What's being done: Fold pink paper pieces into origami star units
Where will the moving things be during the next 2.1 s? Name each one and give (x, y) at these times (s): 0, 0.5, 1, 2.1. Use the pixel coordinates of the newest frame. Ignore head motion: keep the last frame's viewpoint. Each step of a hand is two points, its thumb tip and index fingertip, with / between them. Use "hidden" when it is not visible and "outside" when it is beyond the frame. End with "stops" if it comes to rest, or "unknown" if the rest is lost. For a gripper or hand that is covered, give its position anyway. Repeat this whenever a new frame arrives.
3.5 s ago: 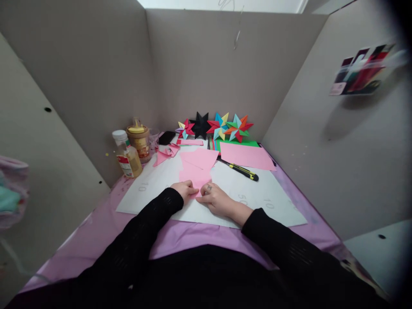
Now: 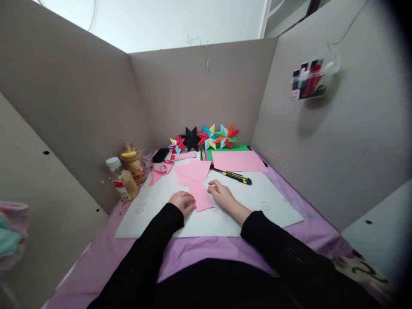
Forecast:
pink paper square: (200, 196) (189, 197) (182, 197) (179, 191)
left hand: (195, 204)/(195, 200) (183, 201)/(187, 190) (173, 203)/(182, 199) (179, 204)/(181, 200)
right hand: (210, 187)/(208, 185) (197, 220)/(188, 211) (199, 214)/(189, 204) (197, 202)/(186, 199)

